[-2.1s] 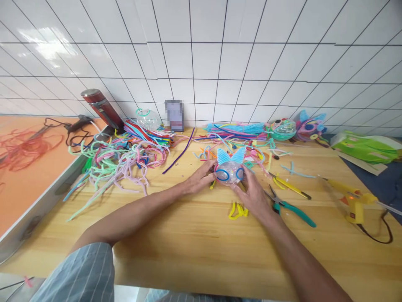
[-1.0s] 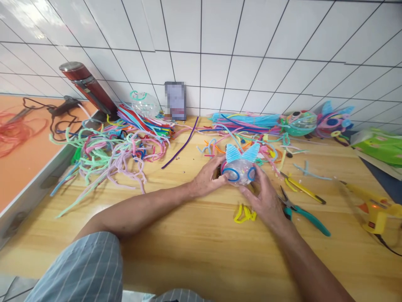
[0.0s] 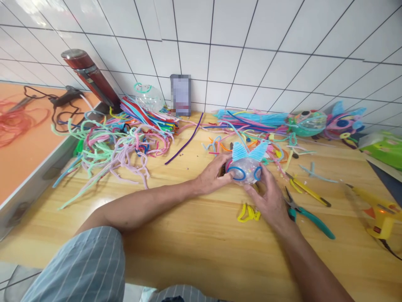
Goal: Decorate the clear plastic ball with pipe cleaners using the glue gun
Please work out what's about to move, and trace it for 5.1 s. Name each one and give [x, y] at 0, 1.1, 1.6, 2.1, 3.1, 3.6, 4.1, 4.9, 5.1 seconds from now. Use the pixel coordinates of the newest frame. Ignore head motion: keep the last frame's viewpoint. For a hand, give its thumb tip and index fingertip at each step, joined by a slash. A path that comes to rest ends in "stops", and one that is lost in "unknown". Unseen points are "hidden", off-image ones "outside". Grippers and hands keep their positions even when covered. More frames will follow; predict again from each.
left hand: [236, 176]/[240, 158] [230, 171]/[240, 157] [229, 172]/[236, 156] [222, 160]/[223, 171] [238, 172]/[239, 157] [244, 185]/[236, 156] [234, 170]/[233, 149] [236, 250]/[235, 230] [237, 252]/[234, 241]
right hand: [245, 183]/[257, 162] [245, 184]/[259, 162] [245, 184]/[258, 162] [245, 184]/[257, 163] [243, 184]/[256, 161] [244, 183]/[256, 159] [278, 177]/[291, 154] [342, 227]/[334, 222] [337, 227]/[328, 219]

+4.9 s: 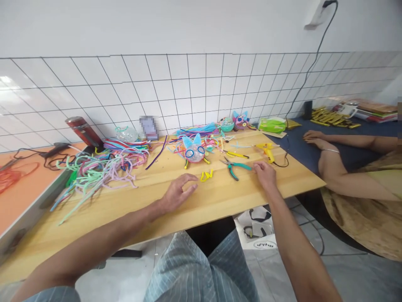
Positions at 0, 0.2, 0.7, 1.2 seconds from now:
left hand: [195, 184]/[196, 181] [199, 189]/[200, 191] [207, 196]/[209, 197] [208, 197]/[207, 200]
right hand: [255, 164]/[254, 165] [254, 165]/[253, 166] [255, 165]/[257, 166] [240, 140]/[239, 140]

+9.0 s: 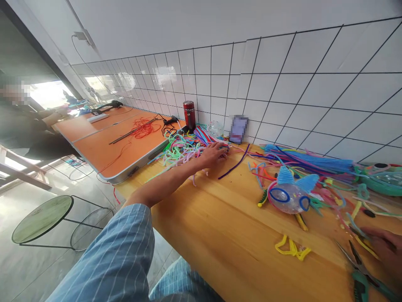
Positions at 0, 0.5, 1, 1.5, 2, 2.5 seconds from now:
twisted light blue pipe cleaner: hidden hidden [369, 238] [362, 233] [366, 239] [367, 238]

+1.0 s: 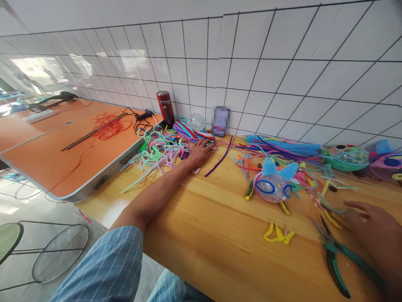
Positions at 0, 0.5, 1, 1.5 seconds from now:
right hand: [344, 212]/[338, 206] [343, 206]/[336, 203] [349, 202]/[342, 207] [351, 202]/[351, 216]

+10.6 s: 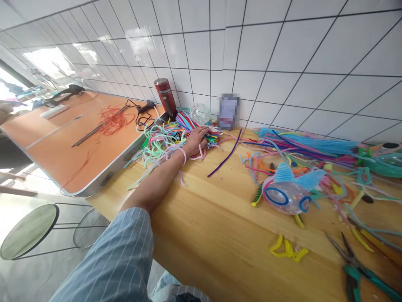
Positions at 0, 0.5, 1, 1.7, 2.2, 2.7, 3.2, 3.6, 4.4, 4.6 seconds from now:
left hand: [203, 141]/[210, 130] [204, 140]/[209, 135] [208, 141]/[210, 136] [212, 145]/[209, 135] [205, 141]/[209, 136] stops

